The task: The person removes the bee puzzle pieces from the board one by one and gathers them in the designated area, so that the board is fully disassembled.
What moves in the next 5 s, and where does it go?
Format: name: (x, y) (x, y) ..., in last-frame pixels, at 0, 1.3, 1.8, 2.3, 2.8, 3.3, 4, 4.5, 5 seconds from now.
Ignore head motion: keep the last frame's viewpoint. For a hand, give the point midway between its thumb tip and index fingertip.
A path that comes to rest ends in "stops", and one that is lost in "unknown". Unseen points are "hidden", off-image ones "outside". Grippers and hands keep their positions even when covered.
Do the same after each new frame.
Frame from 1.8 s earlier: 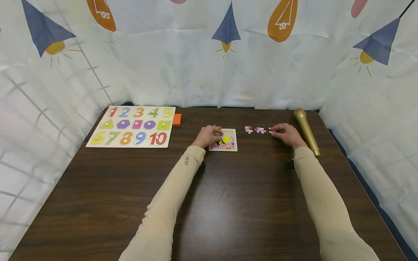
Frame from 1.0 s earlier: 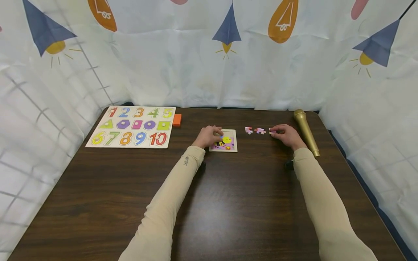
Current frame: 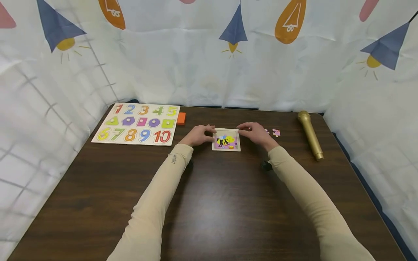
right hand: (233, 130) (212, 139) (213, 139) (213, 139) (212, 139) (212, 139) stops

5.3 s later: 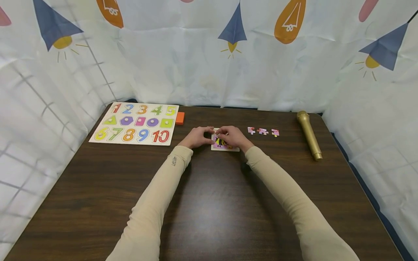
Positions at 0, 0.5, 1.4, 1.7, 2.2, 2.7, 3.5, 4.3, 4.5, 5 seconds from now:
pink and white bee-tail jigsaw piece: (216, 138) (216, 139) (216, 139) (216, 139) (217, 139) (217, 138) (244, 136) (253, 139) stops
right hand: (211, 135) (212, 135) (211, 141) (212, 139) (211, 141) (210, 138) (235, 137) (247, 141) stops

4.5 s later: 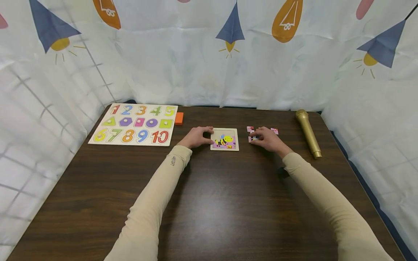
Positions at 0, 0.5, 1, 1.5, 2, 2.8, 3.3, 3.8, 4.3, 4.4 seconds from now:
right hand: (246, 140) (247, 140) (246, 140) (246, 140) (246, 140) (246, 140) (247, 139) (232, 138) (216, 138) (216, 139)

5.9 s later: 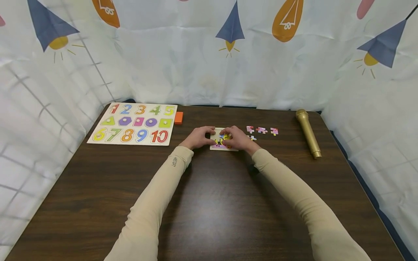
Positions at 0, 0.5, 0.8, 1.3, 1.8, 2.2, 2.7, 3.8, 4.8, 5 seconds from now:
striped bee-body jigsaw piece with blue wing: (222, 138) (222, 139) (223, 139) (222, 139) (223, 139) (223, 139) (224, 138) (262, 137) stops
right hand: (215, 139) (216, 140) (215, 140) (215, 140) (215, 142) (215, 142) (216, 140) (256, 139) stops

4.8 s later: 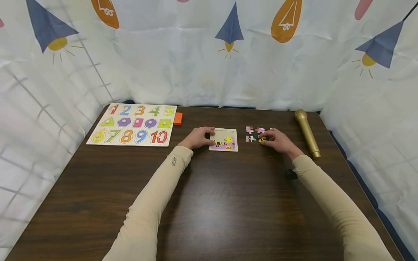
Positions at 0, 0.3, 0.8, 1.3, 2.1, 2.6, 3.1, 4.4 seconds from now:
right hand: (256, 141) (256, 140) (256, 141) (256, 141) (250, 134) (227, 139) (222, 141) (222, 141)

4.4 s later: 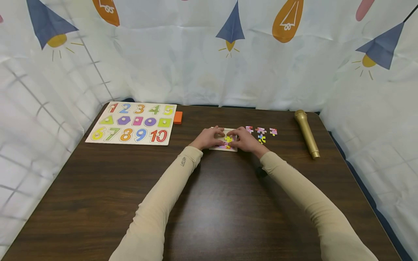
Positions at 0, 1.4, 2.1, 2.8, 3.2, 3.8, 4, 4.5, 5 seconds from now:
yellow bee-head jigsaw piece: (229, 139) (228, 139) (228, 139) (241, 136) (261, 134) (272, 139) stops
right hand: (222, 140) (222, 140) (222, 140) (235, 137) (256, 135) (269, 141) stops

